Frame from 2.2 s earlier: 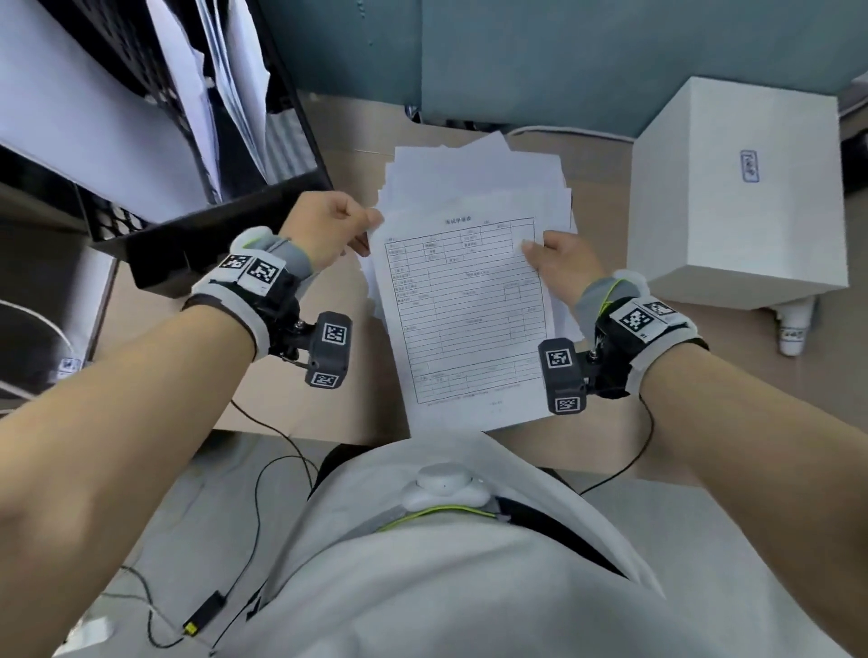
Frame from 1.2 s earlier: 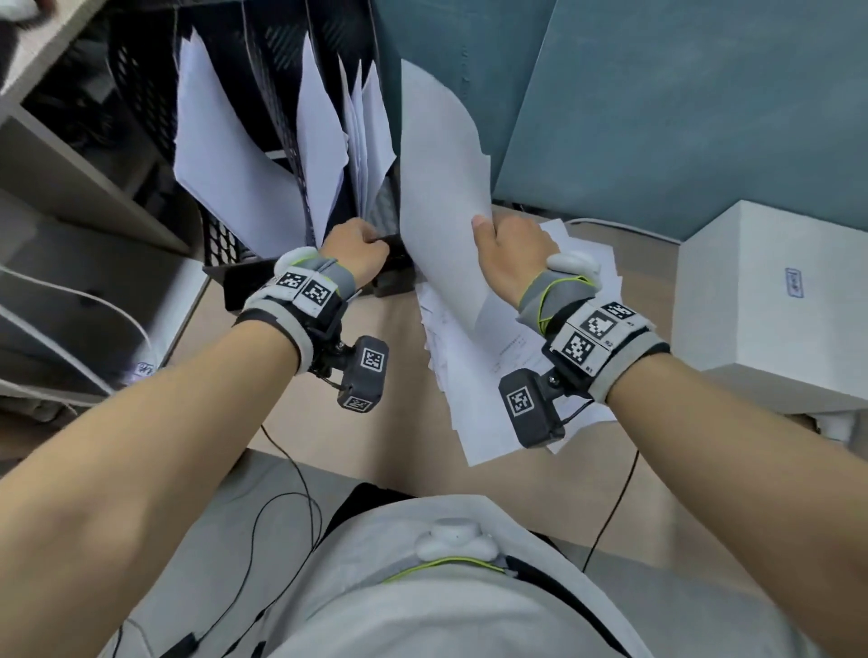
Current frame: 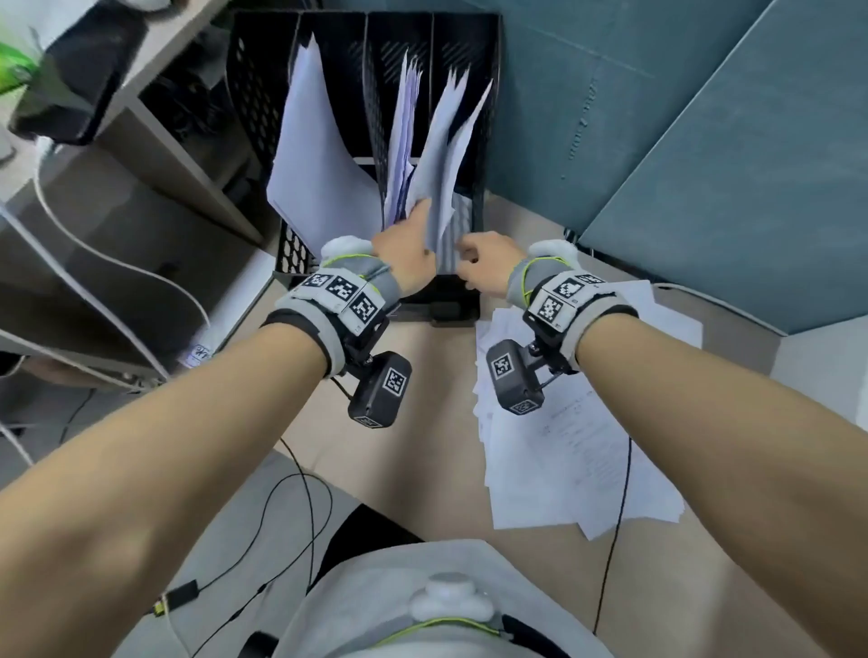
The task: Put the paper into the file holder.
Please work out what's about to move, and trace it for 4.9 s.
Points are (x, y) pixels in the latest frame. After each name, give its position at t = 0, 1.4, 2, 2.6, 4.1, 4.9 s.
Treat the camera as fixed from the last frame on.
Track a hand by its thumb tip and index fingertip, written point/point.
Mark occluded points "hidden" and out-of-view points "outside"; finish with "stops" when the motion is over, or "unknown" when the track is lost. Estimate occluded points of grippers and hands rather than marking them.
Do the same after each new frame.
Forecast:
printed text sheet: (576, 434) (608, 419) (603, 434) (539, 385) (536, 439) (482, 389)
blank white sheets: hidden hidden hidden hidden (613, 367) (604, 403)
left hand: (421, 252)/(426, 213) (538, 362)/(534, 365) (548, 385)/(540, 386) (497, 340)/(490, 336) (489, 353)/(494, 355) (470, 323)/(468, 342)
right hand: (459, 268)/(458, 270) (637, 431)/(629, 409) (648, 431)/(650, 441) (665, 413)/(670, 386) (605, 447)/(599, 432) (551, 422)/(555, 427)

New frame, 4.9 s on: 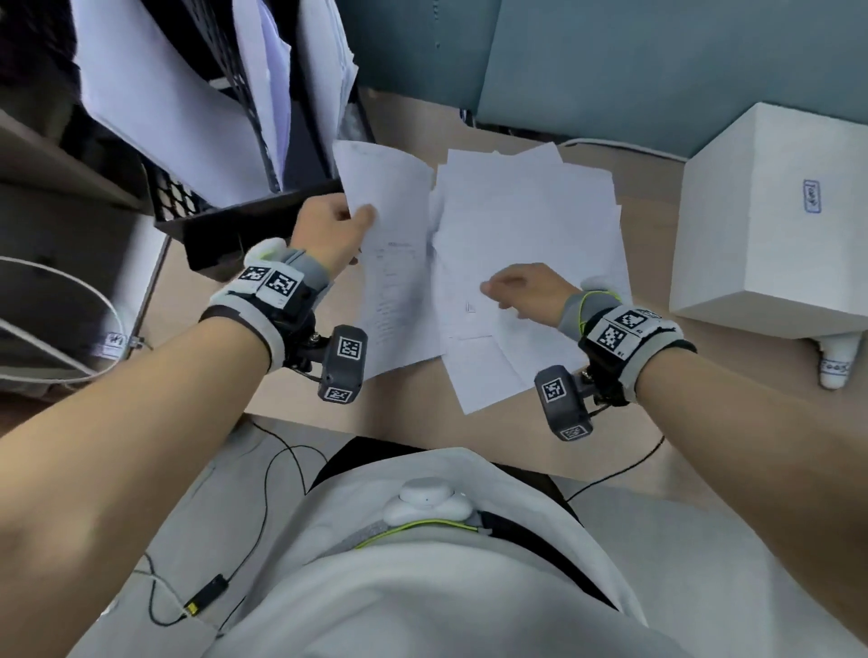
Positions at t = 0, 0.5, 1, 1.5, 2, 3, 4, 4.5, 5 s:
printed text sheet: (391, 258) (382, 253) (374, 134) (354, 1) outside hidden hidden hidden hidden
left hand: (370, 207)/(374, 228) (375, 176)/(393, 203) (299, 185)/(299, 183) (305, 164)/(263, 126) (267, 164)/(255, 140) (432, 190)/(444, 190) (446, 246)/(444, 245) (448, 230)/(452, 225) (458, 253)/(458, 257)
right hand: (480, 286)/(488, 294) (417, 217)/(429, 239) (436, 138)/(441, 169) (408, 44)/(406, 72) (262, 65)/(256, 53) (522, 216)/(501, 209) (563, 264)/(560, 251) (558, 259)/(564, 248) (551, 199)/(549, 196)

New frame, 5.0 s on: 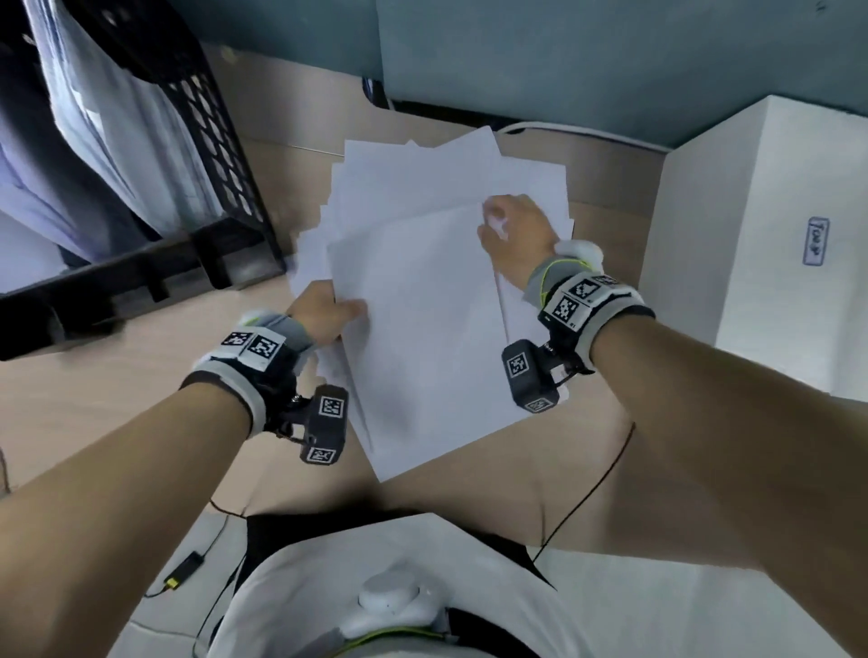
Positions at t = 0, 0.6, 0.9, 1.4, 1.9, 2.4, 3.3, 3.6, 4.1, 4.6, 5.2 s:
blank white sheets: (423, 332) (390, 328) (418, 323) (387, 333) (438, 313) (491, 320) (437, 398) (201, 365) outside outside outside
left hand: (365, 305)/(367, 307) (328, 300)/(337, 298) (319, 300)/(325, 295) (323, 311)/(341, 309) (376, 313)/(372, 327) (397, 327)/(389, 317) (341, 387)/(350, 374) (118, 375)/(137, 344) outside outside (1, 276)/(43, 253)
right hand: (485, 227)/(485, 217) (510, 242)/(521, 239) (562, 260)/(565, 263) (414, 378)/(422, 381) (426, 370)/(409, 346) (564, 338)/(562, 313) (520, 389)/(518, 413) (331, 376)/(369, 383) (35, 232)/(122, 280) outside (167, 298)/(118, 282)

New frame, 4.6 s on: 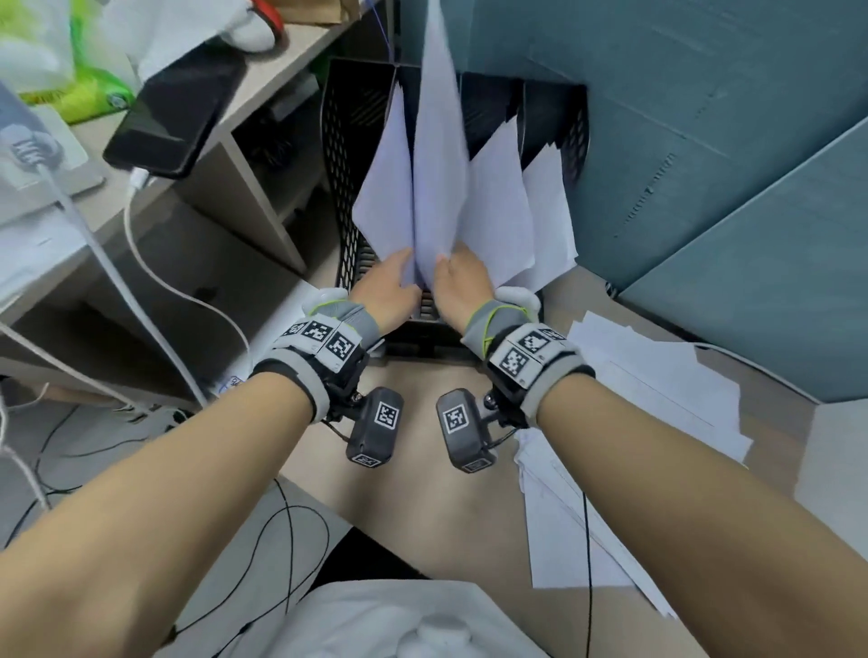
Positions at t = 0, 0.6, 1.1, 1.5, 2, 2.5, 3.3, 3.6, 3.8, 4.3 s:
blank white sheets: (439, 156) (398, 227) hidden hidden hidden hidden hidden hidden hidden hidden
pair of printed form sheets: (631, 465) (631, 465) (631, 465) (631, 465) (630, 482) (633, 471) (579, 459) (589, 447) (588, 445) (590, 453)
left hand: (409, 287)/(410, 253) (493, 314)/(504, 311) (559, 422)/(576, 394) (568, 436)/(569, 415) (579, 429)/(577, 426) (598, 402)/(586, 406) (559, 421)/(543, 423) (568, 410)/(558, 414) (572, 405)/(555, 411) (564, 411)/(534, 405)
right hand: (441, 257)/(437, 251) (551, 360)/(526, 340) (665, 508)/(649, 472) (675, 552)/(661, 514) (694, 506)/(687, 483) (689, 473)/(684, 485) (690, 445)/(675, 423) (665, 414)/(668, 395) (671, 413)/(677, 420) (699, 439)/(700, 436)

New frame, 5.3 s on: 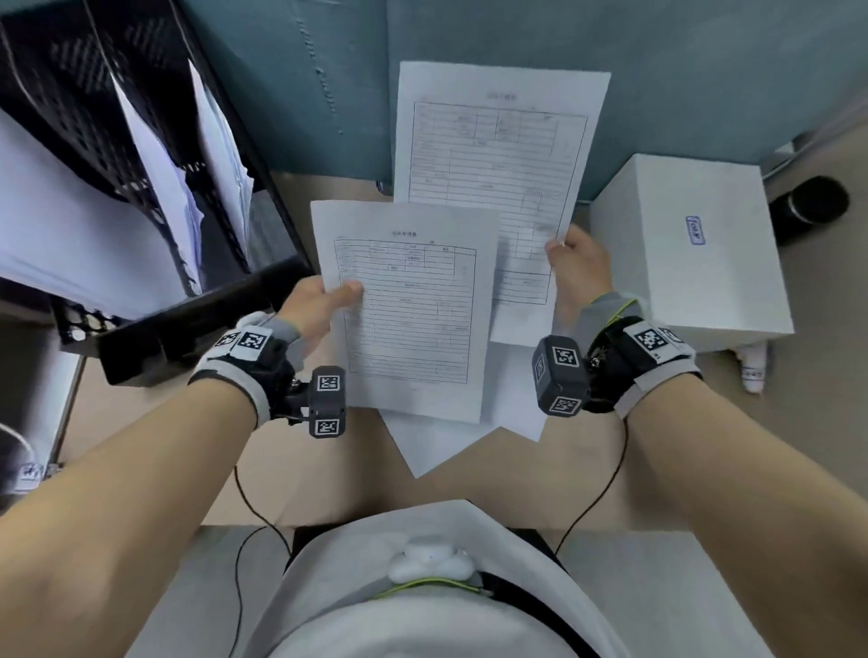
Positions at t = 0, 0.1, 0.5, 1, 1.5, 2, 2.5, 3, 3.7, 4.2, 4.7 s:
pair of printed form sheets: (441, 271) (441, 269) (444, 279) (481, 213) (450, 244) (423, 193) (357, 138) (270, 116) (178, 147) hidden hidden
left hand: (363, 283)/(368, 283) (367, 273)/(369, 271) (383, 257)/(381, 258) (424, 234)/(393, 236) (411, 254)/(402, 254) (392, 242)/(382, 261) (279, 272)/(270, 246) (246, 246)/(225, 214) (222, 278)/(244, 258) (367, 270)/(387, 250) (384, 328)/(387, 305)
right hand: (551, 245)/(537, 228) (540, 261)/(527, 243) (536, 302)/(520, 273) (515, 254)/(521, 241) (490, 272)/(489, 266) (368, 234)/(376, 250) (356, 181)/(350, 197) (270, 156)/(274, 178) (286, 261)/(272, 242) (444, 271)/(421, 268) (508, 342)/(498, 329)

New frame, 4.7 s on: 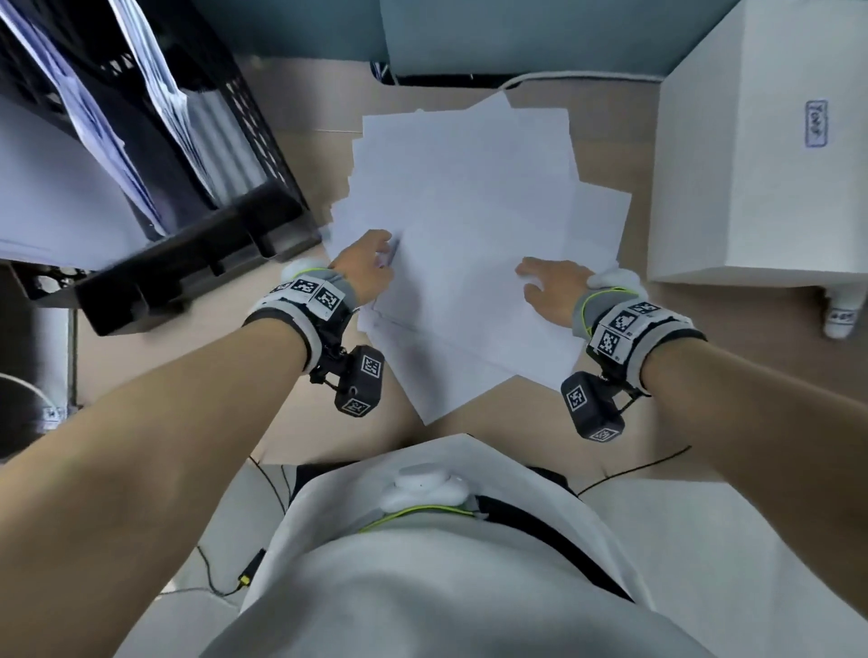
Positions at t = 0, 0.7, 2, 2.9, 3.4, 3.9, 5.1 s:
blank white sheets: (475, 271) (456, 293) (407, 246) (431, 244) (447, 255) (417, 232) (397, 245)
left hand: (384, 267)/(388, 237) (371, 261)/(371, 267) (360, 242)/(361, 241) (387, 238)/(387, 241) (380, 253)/(379, 255) (411, 201)/(410, 223) (320, 260)/(330, 248)
right hand: (530, 282)/(520, 263) (516, 266)/(531, 217) (555, 274)/(536, 272) (550, 227)/(569, 194) (617, 190)/(630, 194) (438, 291)/(406, 265) (497, 247)/(498, 263)

